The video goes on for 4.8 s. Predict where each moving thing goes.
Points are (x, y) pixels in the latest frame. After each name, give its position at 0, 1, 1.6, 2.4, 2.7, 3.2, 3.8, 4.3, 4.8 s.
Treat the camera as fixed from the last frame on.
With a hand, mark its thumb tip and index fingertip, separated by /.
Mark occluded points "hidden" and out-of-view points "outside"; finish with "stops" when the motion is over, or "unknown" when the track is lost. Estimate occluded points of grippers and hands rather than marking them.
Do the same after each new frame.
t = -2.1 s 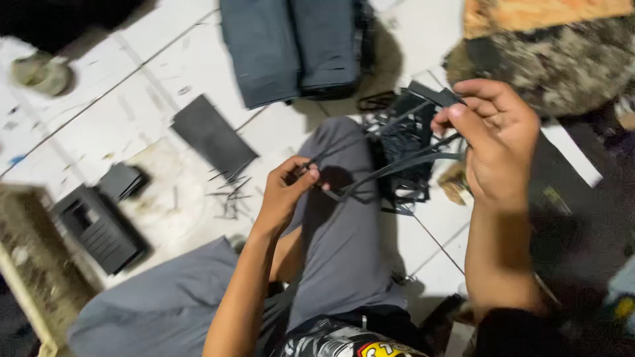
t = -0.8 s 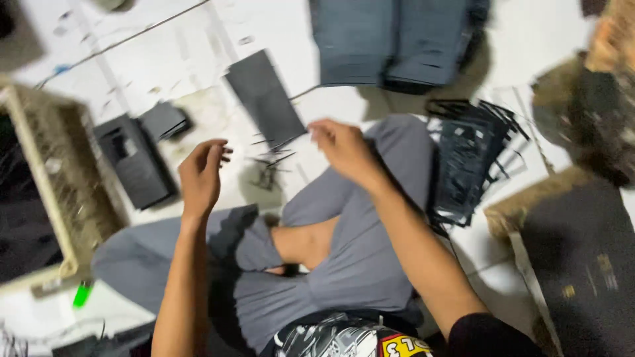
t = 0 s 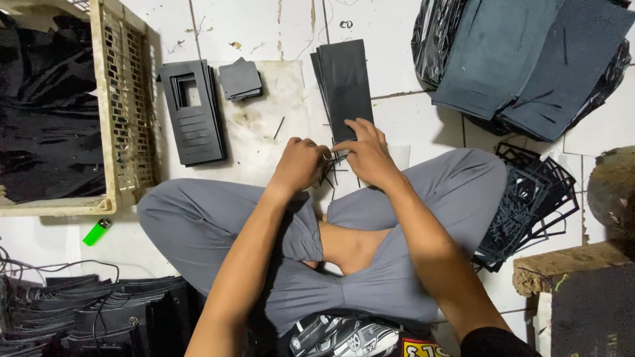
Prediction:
black slotted wallet panel: (346, 91) (343, 97) (344, 98) (328, 140) (332, 136) (330, 131) (324, 132) (325, 138) (329, 158)
small black square cutout: hidden hidden hidden hidden hidden hidden (325, 119) (331, 124) (334, 134)
left hand: (316, 165)/(325, 158) (332, 143)/(329, 123) (314, 131)/(314, 120) (309, 126)/(316, 124) (313, 125)/(319, 130) (319, 131)/(322, 137) (324, 123)/(317, 126) (312, 122)/(317, 120) (312, 126)/(318, 133)
right hand: (354, 154)/(335, 149) (372, 124)/(374, 116) (372, 117)/(369, 118) (343, 136)/(353, 113) (345, 131)/(344, 123) (355, 118)/(350, 116) (340, 134)/(342, 113) (346, 125)/(340, 109) (331, 141)/(334, 142)

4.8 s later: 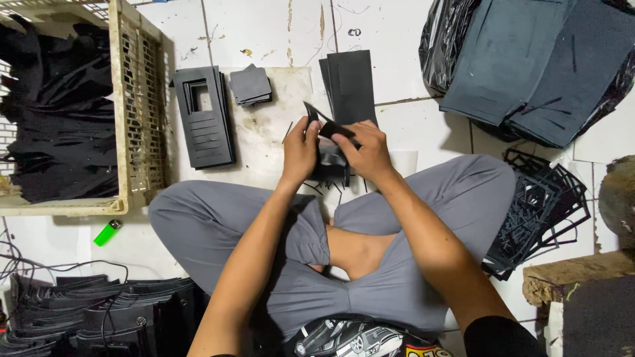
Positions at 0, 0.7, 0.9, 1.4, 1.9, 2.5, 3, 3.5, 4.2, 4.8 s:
black slotted wallet panel: (330, 154) (323, 159) (319, 163) (322, 171) (331, 137) (333, 136) (333, 154) (327, 155) (332, 172) (334, 166)
small black square cutout: (335, 130) (341, 116) (338, 125) (261, 84) (254, 89) stops
left hand: (314, 122)/(319, 129) (313, 127)/(321, 135) (311, 130)/(316, 139) (307, 133)/(313, 138) (306, 113)/(323, 114) (301, 118)/(311, 107) (339, 133)/(335, 139) (333, 133)/(338, 138) (339, 140)/(343, 142) (328, 135)/(334, 137)
right hand: (332, 136)/(336, 137) (343, 130)/(349, 125) (332, 119)/(336, 112) (265, 84)/(275, 72) (346, 125)/(357, 122) (355, 136)/(353, 126) (348, 134)/(352, 136) (352, 133)/(347, 144) (337, 148)/(340, 136) (358, 127)/(360, 113)

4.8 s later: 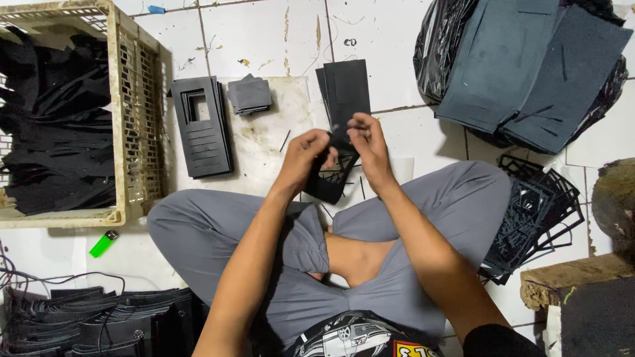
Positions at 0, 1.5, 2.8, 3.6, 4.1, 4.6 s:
black slotted wallet panel: (330, 169) (344, 141) (324, 129) (336, 147) (330, 140) (330, 145)
thin black rectangular border frame: hidden (337, 141) (330, 151) (330, 162) stops
left hand: (324, 138)/(330, 140) (329, 138)/(333, 137) (314, 131)/(314, 116) (327, 145)/(332, 139) (320, 133)/(328, 139) (305, 128)/(316, 140)
right hand: (354, 130)/(356, 116) (372, 125)/(358, 121) (323, 166)/(321, 172) (349, 138)/(347, 132) (336, 143)/(337, 133) (356, 130)/(351, 137)

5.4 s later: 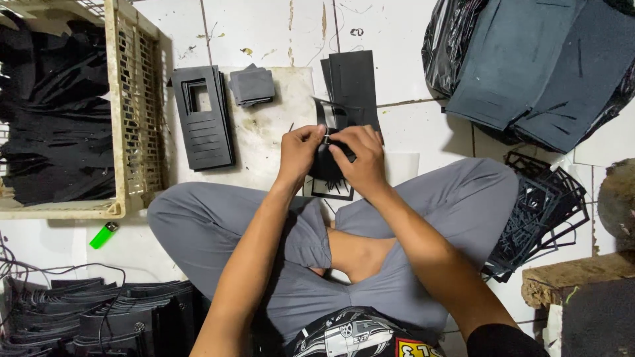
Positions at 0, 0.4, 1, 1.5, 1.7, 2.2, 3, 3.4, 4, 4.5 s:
black slotted wallet panel: (328, 149) (328, 149) (327, 142) (325, 132) (326, 138) (342, 137) (338, 135) (329, 147) stops
left hand: (324, 128)/(327, 131) (324, 132)/(326, 136) (324, 133)/(326, 134) (305, 119)/(311, 122) (308, 119)/(314, 123) (325, 130)/(332, 134) (313, 128)/(322, 128) (326, 133)/(327, 139) (306, 120)/(320, 136) (321, 130)/(321, 142)
right hand: (330, 145)/(330, 137) (331, 146)/(332, 147) (332, 147)/(335, 146) (375, 123)/(376, 122) (362, 125)/(348, 134) (350, 131)/(367, 111) (366, 124)/(363, 128) (353, 132)/(351, 133) (340, 141)/(340, 142) (342, 139)/(343, 141)

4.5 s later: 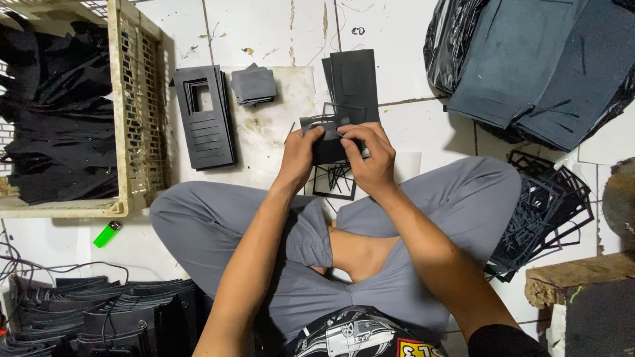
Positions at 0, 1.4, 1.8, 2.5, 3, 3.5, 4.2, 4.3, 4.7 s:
black slotted wallet panel: (327, 142) (327, 149) (330, 152) (334, 153) (332, 154) (333, 155) (320, 148) stops
left hand: (322, 126)/(322, 139) (343, 159)/(344, 156) (345, 160)/(351, 161) (348, 163)/(351, 167) (345, 160)/(352, 160) (341, 159)/(349, 156) (316, 133)/(317, 148) (313, 126)/(314, 142) (307, 128)/(320, 138)
right hand: (343, 136)/(344, 137) (347, 156)/(347, 148) (359, 156)/(356, 155) (356, 159)/(360, 157) (363, 155)/(357, 158) (364, 154)/(359, 156) (365, 153)/(358, 153) (370, 147)/(359, 148) (363, 138)/(342, 150)

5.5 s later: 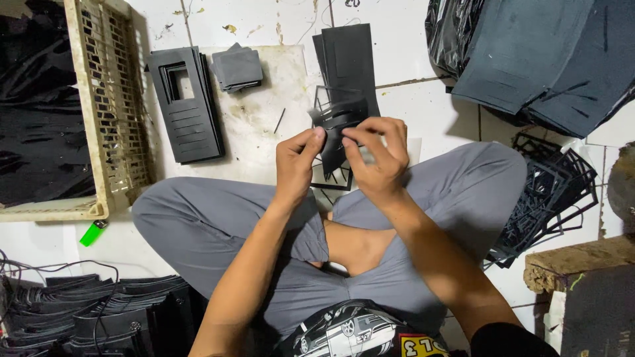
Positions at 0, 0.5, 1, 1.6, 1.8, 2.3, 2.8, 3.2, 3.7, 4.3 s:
black slotted wallet panel: (334, 131) (334, 142) (326, 141) (315, 123) (321, 125) (334, 119) (323, 131) (328, 131) (318, 116) (316, 118)
left hand: (322, 132)/(328, 147) (326, 130)/(329, 153) (335, 129)/(329, 153) (307, 114)/(321, 123) (301, 115)/(315, 130) (314, 123)/(319, 137) (316, 122)/(318, 144) (326, 124)/(333, 140) (307, 113)/(315, 123) (310, 117)/(319, 125)
right hand: (343, 135)/(343, 130) (347, 132)/(343, 132) (342, 133)/(336, 136) (363, 122)/(360, 124) (362, 119)/(342, 130) (341, 125)/(361, 94) (336, 138)/(334, 137) (342, 135)/(339, 137) (354, 132)/(351, 133) (320, 140)/(324, 134)

